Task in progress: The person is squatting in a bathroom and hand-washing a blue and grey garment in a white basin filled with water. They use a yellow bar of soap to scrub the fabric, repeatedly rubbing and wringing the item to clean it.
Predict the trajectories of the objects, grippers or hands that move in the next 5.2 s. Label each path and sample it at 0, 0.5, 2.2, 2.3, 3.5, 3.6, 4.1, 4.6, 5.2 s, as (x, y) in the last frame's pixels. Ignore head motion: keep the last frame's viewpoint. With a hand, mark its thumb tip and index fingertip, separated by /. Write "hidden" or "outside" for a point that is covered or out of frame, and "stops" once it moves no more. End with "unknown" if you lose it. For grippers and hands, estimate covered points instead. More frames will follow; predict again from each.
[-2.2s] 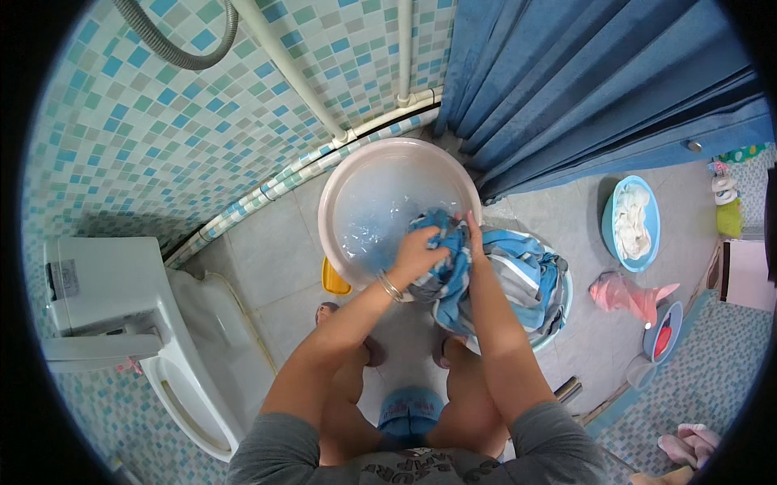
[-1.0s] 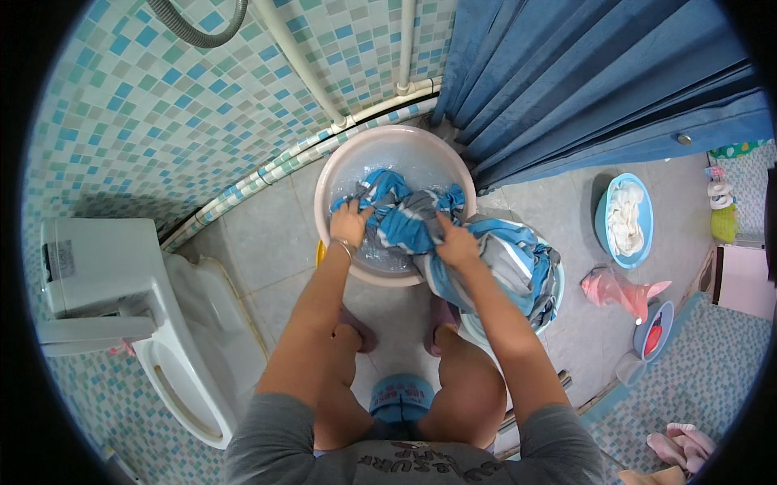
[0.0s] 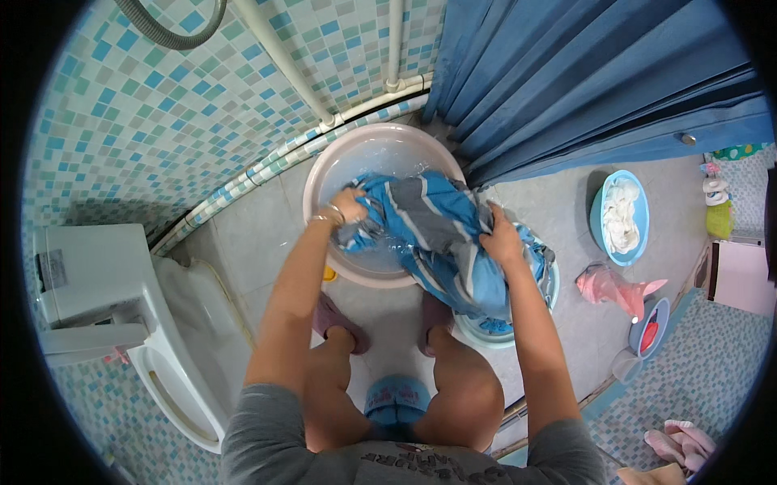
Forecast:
blue and grey striped garment: (449, 236) (459, 239) (430, 230) (429, 224) (440, 253) (440, 253) (425, 228) (476, 256) (477, 284)
yellow bar of soap: (329, 273) (329, 273) (311, 259) (312, 252) (285, 240) (345, 256) (438, 242) (454, 259) (464, 369)
left hand: (363, 212)/(363, 197) (355, 186)/(357, 149) (312, 257)/(304, 250) (327, 260)/(313, 250) (336, 244)/(313, 222) (390, 249)/(373, 215) (363, 242)/(358, 224) (354, 223)/(353, 218) (335, 214)/(332, 205)
right hand: (483, 238)/(495, 201) (407, 257)/(403, 219) (384, 236)/(381, 218) (376, 239)/(373, 222) (346, 233)/(356, 222) (381, 218)/(388, 210) (459, 206)/(444, 204) (439, 216)/(428, 219) (445, 230)/(428, 237)

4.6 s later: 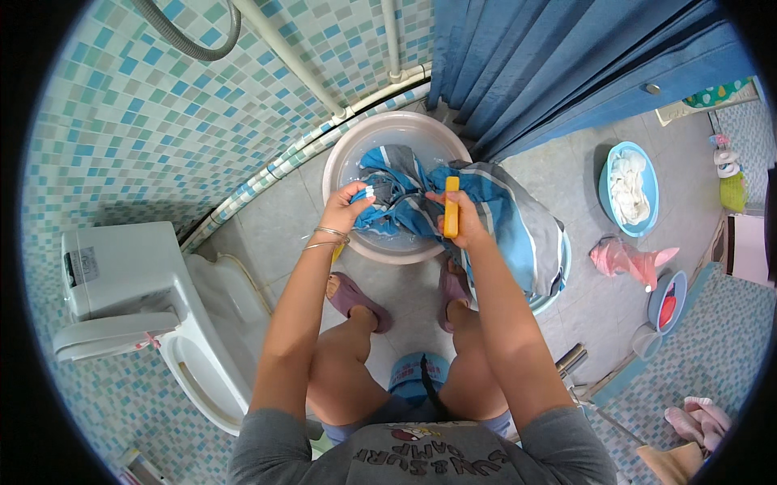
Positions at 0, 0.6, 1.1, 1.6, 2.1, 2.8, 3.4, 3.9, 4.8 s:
blue and grey striped garment: (480, 216) (477, 233) (459, 234) (451, 243) (437, 257) (458, 250) (457, 244) (451, 233) (483, 245)
yellow bar of soap: (452, 206) (452, 221) (448, 207) (422, 193) (381, 197) (411, 215) (358, 227) (349, 235) (425, 212)
left hand: (374, 200)/(373, 196) (356, 192)/(353, 185) (371, 202)/(382, 196) (373, 218)/(405, 203) (359, 216)/(391, 199) (361, 225)/(382, 200) (346, 212)/(363, 201) (333, 216)/(356, 206) (427, 203)/(424, 213)
right hand: (450, 191)/(441, 195) (453, 198)/(440, 207) (434, 193)/(428, 194) (404, 180)/(421, 170) (376, 203)/(401, 163) (395, 229)/(401, 194) (411, 180)/(405, 178) (441, 194)/(433, 202) (435, 194)/(426, 207)

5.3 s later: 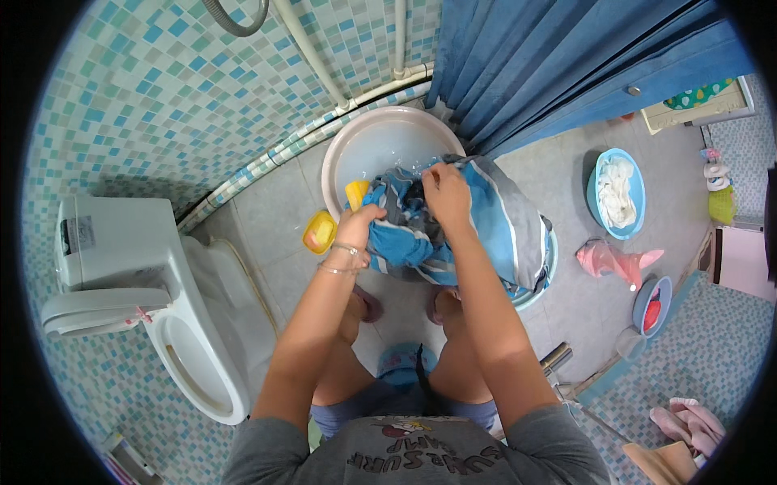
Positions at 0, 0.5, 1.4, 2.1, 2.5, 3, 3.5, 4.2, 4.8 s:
blue and grey striped garment: (467, 224) (424, 220) (425, 216) (474, 225) (460, 220) (465, 223) (452, 221) (462, 225) (468, 224)
yellow bar of soap: (357, 194) (307, 190) (339, 183) (406, 202) (362, 185) (385, 175) (381, 184) (381, 213) (404, 196)
left hand: (380, 207)/(384, 208) (334, 191)/(335, 188) (362, 179)/(364, 188) (412, 200)/(404, 190) (351, 163)/(373, 170) (389, 176)/(392, 180) (375, 173)/(384, 175) (393, 231)/(396, 210) (398, 193)/(396, 192)
right hand: (424, 180)/(426, 177) (487, 186)/(490, 186) (448, 165)/(428, 160) (424, 176)/(397, 170) (432, 196)/(401, 170) (429, 189)/(401, 179) (456, 178)/(419, 205) (420, 179)/(398, 191) (415, 188)/(418, 187)

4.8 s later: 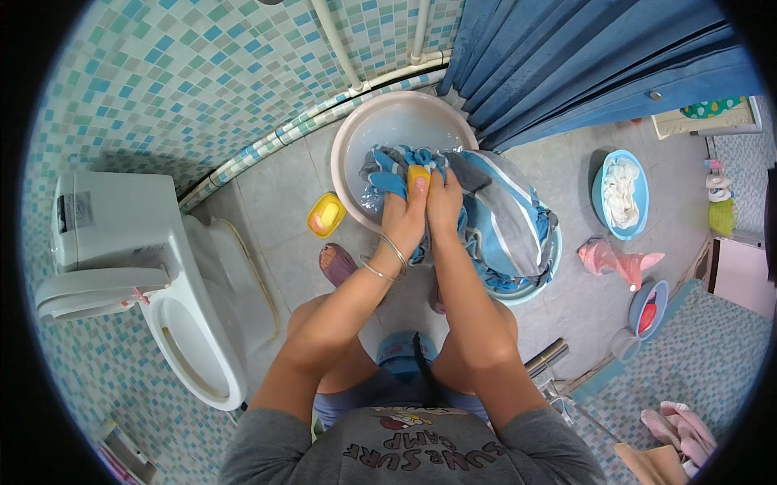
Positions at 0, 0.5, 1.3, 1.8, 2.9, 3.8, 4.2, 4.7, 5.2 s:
blue and grey striped garment: (480, 212) (457, 208) (450, 204) (456, 200) (461, 204) (496, 217) (489, 214) (490, 214) (482, 214)
yellow bar of soap: (418, 181) (384, 181) (482, 156) (499, 157) (519, 159) (421, 170) (400, 167) (410, 208) (396, 185)
left hand: (413, 177)/(408, 176) (362, 156)/(391, 156) (389, 176)/(390, 160) (409, 196)/(413, 206) (376, 181)/(391, 183) (379, 168)/(412, 160) (383, 175)/(414, 166) (384, 179)/(414, 172) (385, 164)/(399, 162)
right hand: (428, 174)/(430, 173) (467, 167)/(482, 163) (468, 184)/(461, 164) (495, 188)/(477, 171) (494, 173)/(487, 163) (409, 171)/(444, 157) (404, 173)/(419, 158) (430, 171)/(428, 187) (433, 163)/(419, 167)

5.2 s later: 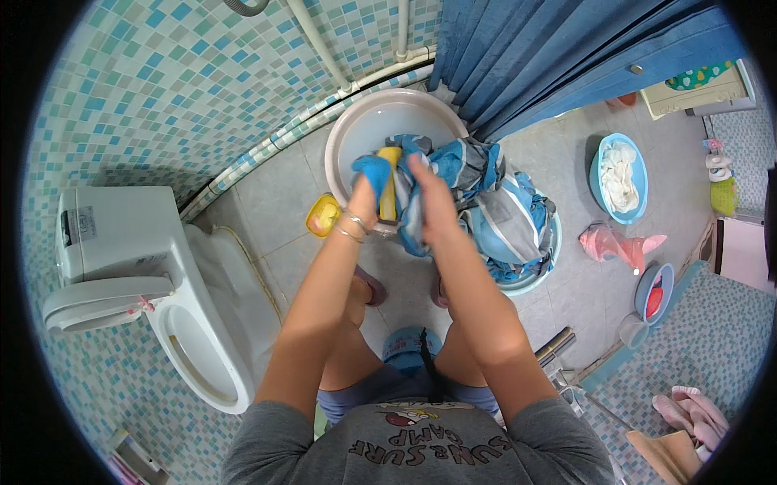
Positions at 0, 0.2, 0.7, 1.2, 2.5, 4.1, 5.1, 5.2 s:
blue and grey striped garment: (476, 204) (475, 206) (466, 198) (468, 201) (451, 200) (481, 195) stops
yellow bar of soap: (388, 179) (409, 191) (384, 157) (378, 168) (507, 181) (489, 223) stops
left hand: (376, 160)/(391, 157) (394, 172)/(409, 169) (376, 160)/(396, 156) (367, 149)/(391, 150) (365, 156)/(386, 149) (445, 207)/(441, 196) (457, 215)/(447, 218) (447, 204)/(440, 208)
right hand: (423, 156)/(410, 160) (417, 154)/(418, 149) (399, 166)/(402, 153) (407, 168)/(394, 187) (490, 176)/(504, 162) (440, 170)/(428, 172) (436, 169)/(428, 185) (430, 174)/(419, 186)

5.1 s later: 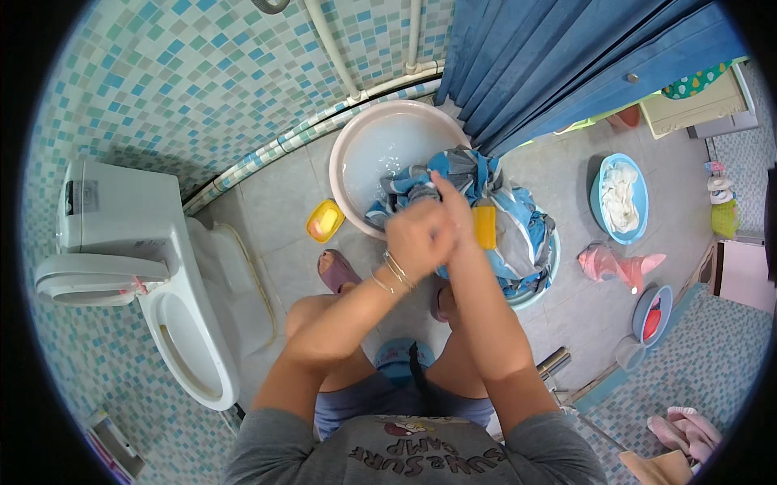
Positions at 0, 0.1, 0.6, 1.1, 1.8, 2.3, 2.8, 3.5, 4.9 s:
blue and grey striped garment: (480, 204) (475, 201) (443, 214) (440, 215) (478, 211) (476, 208) (450, 217) (448, 212) (471, 210)
left hand: (450, 219)/(441, 222) (441, 208)/(434, 212) (383, 169)/(371, 170) (360, 183)/(359, 175) (444, 207)/(433, 185) (443, 209)/(433, 201) (415, 193)/(408, 199) (366, 190)/(367, 196) (431, 189)/(417, 184)
right hand: (433, 176)/(424, 191) (427, 181)/(416, 192) (439, 173)/(425, 175) (462, 159)/(443, 157) (448, 166)/(431, 169) (437, 178)/(424, 185) (446, 187)/(434, 187) (484, 184)/(463, 177) (436, 181)/(422, 185)

